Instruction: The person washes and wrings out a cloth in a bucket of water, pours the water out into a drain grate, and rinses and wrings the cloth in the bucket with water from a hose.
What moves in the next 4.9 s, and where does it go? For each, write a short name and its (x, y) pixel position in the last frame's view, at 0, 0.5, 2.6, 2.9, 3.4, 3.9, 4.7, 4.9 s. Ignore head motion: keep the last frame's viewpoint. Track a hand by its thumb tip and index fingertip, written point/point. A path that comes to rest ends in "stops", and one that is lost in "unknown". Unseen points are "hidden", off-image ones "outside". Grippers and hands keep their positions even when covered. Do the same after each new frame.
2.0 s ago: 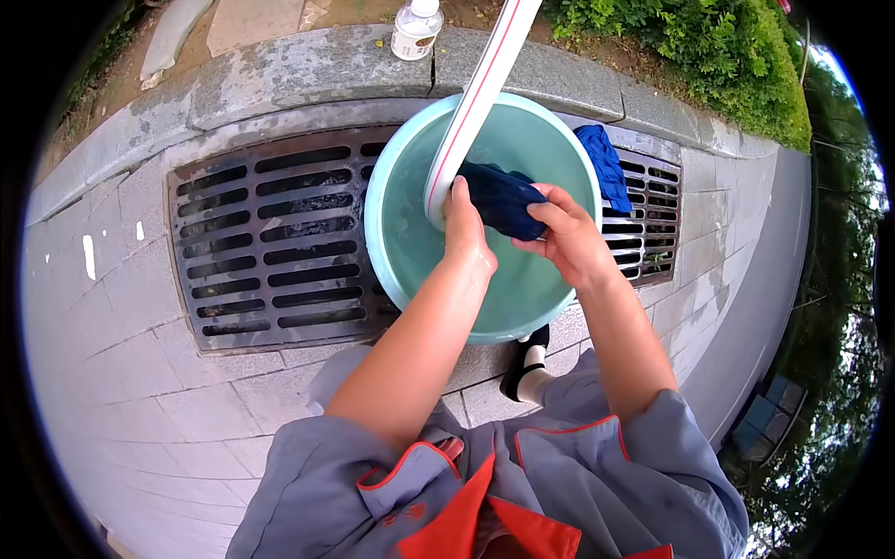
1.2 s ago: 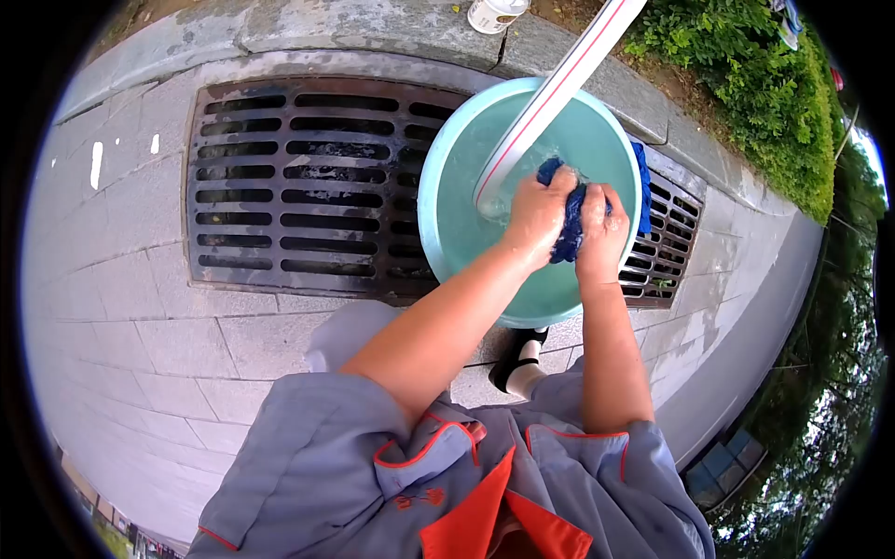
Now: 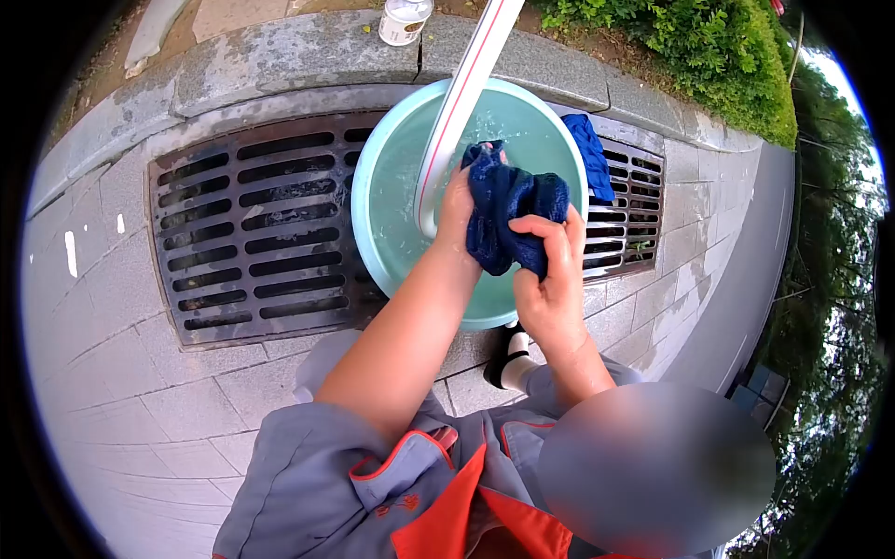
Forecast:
dark navy cloth: (512, 212) (506, 209) (456, 167) (493, 183) (503, 189) (480, 203) (508, 218) (541, 238)
left hand: (476, 152)/(492, 148) (493, 168)/(503, 175) (495, 185)/(474, 170) (457, 141)/(495, 157) (468, 167)/(498, 182) (482, 160)/(476, 169) (443, 152)/(480, 151) (457, 149)/(494, 162)
right hand: (524, 260)/(519, 229) (518, 151)/(505, 165) (461, 183)/(473, 176) (516, 240)/(508, 231) (471, 214)/(481, 216) (510, 163)/(497, 183) (555, 244)/(542, 201) (611, 269)/(608, 224)

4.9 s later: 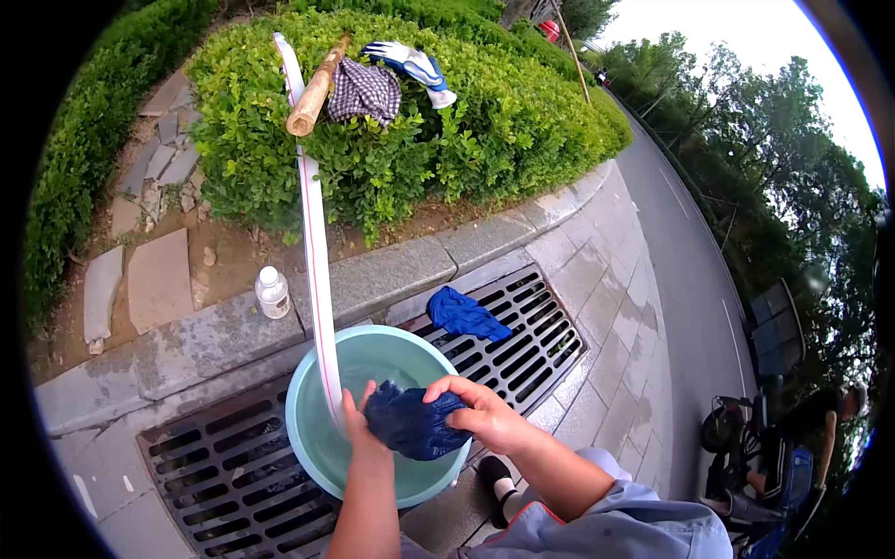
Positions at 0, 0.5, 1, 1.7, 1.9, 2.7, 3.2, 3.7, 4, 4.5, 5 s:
dark navy cloth: (415, 422) (397, 440) (347, 395) (421, 351) (400, 356) (423, 427) (385, 359) (393, 400) (407, 414) (401, 408) (413, 394)
left hand: (344, 389)/(374, 383) (361, 391)/(382, 391) (389, 396)/(381, 383) (377, 382)/(406, 392) (364, 380)/(398, 389) (378, 388)/(395, 384) (354, 383)/(398, 387) (393, 392)/(406, 384) (393, 413)/(420, 397) (430, 407)/(408, 398) (410, 413)/(429, 393)
right hand: (447, 422)/(425, 399) (375, 405)/(384, 405) (368, 408)/(368, 395) (436, 307)/(438, 289) (420, 319)/(424, 292) (451, 432)/(430, 389) (400, 295)/(405, 279) (414, 358)/(401, 360) (396, 350)/(385, 354) (376, 377)/(378, 376) (426, 334)/(397, 325)

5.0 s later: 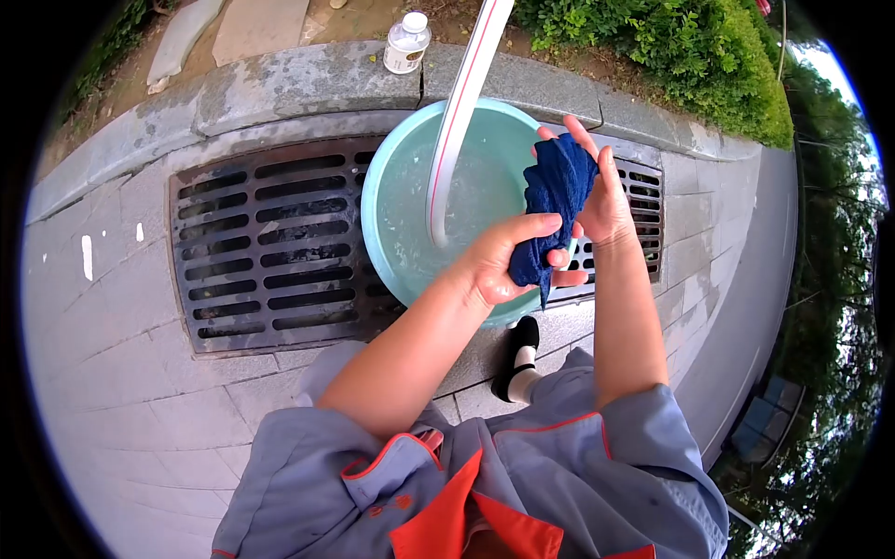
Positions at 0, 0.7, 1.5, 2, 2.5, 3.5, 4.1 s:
dark navy cloth: (555, 200) (534, 222) (575, 230) (528, 212) (531, 161) (634, 161) (746, 100)
left hand: (552, 217)/(575, 209) (564, 249)/(546, 253) (544, 210)/(591, 244) (559, 235)/(542, 241) (563, 205)/(523, 175) (558, 207)/(531, 154) (531, 177)/(512, 154)
right hand: (610, 144)/(566, 121) (516, 168)/(519, 175) (629, 135)/(610, 180) (519, 150)/(521, 185) (605, 122)/(579, 116) (689, 203)/(697, 164) (775, 100)/(751, 78)

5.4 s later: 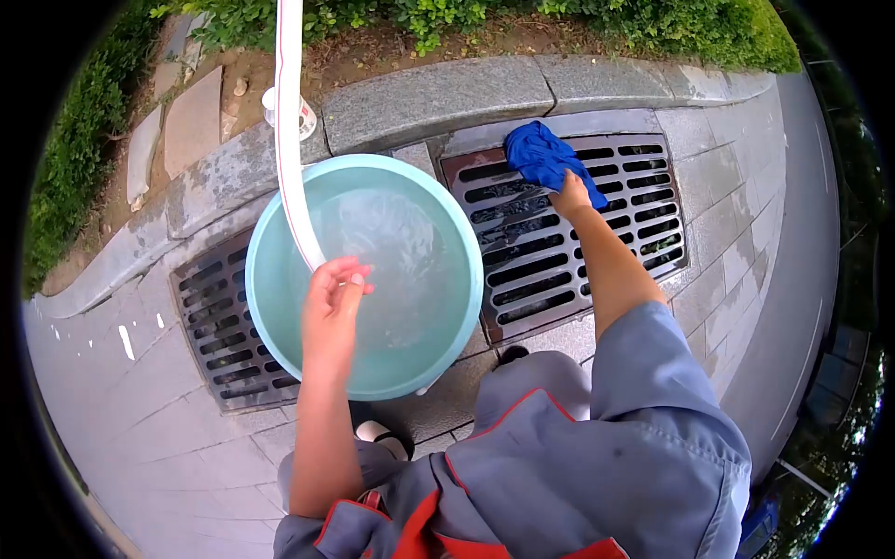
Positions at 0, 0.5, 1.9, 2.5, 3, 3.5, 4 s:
bright blue cloth: (548, 161) (547, 154) (371, 253) (359, 276) (314, 314) (333, 307) (375, 267)
left hand: (357, 273)/(357, 261) (386, 306)/(385, 295) (331, 275)/(356, 283) (338, 282)/(374, 276) (316, 251)/(340, 256) (348, 261)/(357, 267) (336, 259)/(362, 258)
right hand: (551, 195)/(566, 167) (550, 179)/(549, 170) (407, 259)/(386, 204) (371, 276)/(378, 249) (304, 339)/(309, 305) (363, 245)/(386, 249) (398, 247)/(394, 239)

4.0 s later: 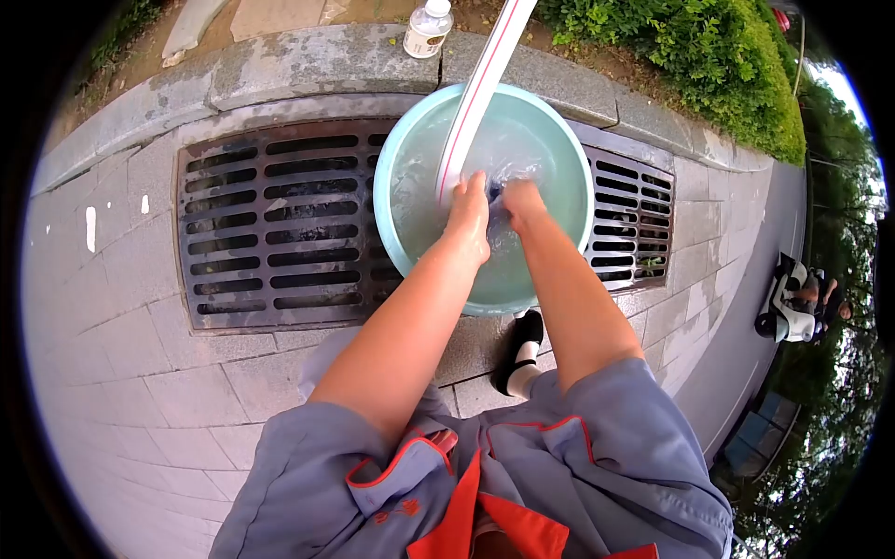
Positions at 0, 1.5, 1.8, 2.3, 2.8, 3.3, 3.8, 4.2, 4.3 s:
bright blue cloth: (495, 193) (496, 199) (538, 234) (507, 199) (488, 176) (520, 224) (509, 207) (479, 183) (481, 190)
left hand: (477, 170)/(476, 182) (481, 190)/(469, 198) (454, 169)/(482, 160) (493, 169)/(511, 180) (512, 177)/(478, 161) (460, 155)/(501, 159) (506, 170)/(514, 177) (495, 173)/(476, 164) (484, 173)/(472, 174)
right hand: (501, 186)/(493, 178) (503, 179)/(498, 175) (590, 259)/(592, 208) (490, 199)/(507, 191) (494, 220)/(499, 195) (558, 252)/(562, 207) (517, 170)/(523, 174) (513, 210)/(516, 192) (512, 191)/(512, 180)

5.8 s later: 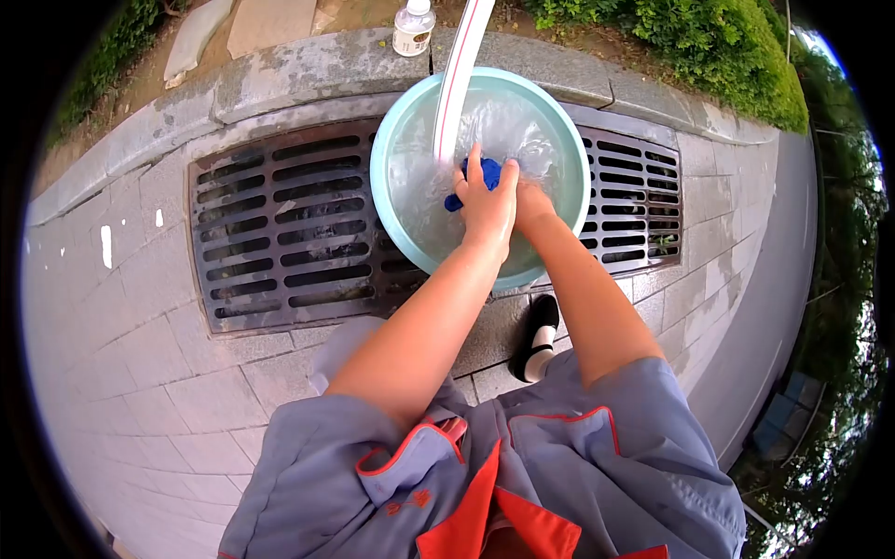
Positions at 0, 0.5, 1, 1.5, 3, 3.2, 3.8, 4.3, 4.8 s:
bright blue cloth: (478, 179) (518, 192) (497, 160) (480, 149) (299, 134) (297, 161) (443, 202) (572, 194) (506, 232)
light teal plastic bucket: (480, 179) (480, 179) (480, 179) (480, 179) (480, 179) (480, 179) (523, 175) (611, 170) (616, 168)
white hose with red stripes: (456, 77) (456, 77) (456, 77) (456, 77) (456, 77) (456, 77) (507, 42) (699, 111) (695, 102)
left hand: (512, 163)/(473, 148) (450, 134)/(512, 143) (496, 145)/(504, 154) (496, 145)/(474, 123) (289, 107)/(328, 95) (336, 147)/(329, 132) (433, 157)/(451, 154) (555, 155)/(571, 146) (517, 217)/(504, 194)
right hand: (511, 202)/(514, 174) (495, 250)/(518, 216) (506, 147)/(515, 156) (518, 206)/(514, 173) (265, 202)/(301, 75) (412, 145)/(473, 108) (442, 236)/(469, 160) (647, 188)/(653, 175) (650, 168)/(650, 161)

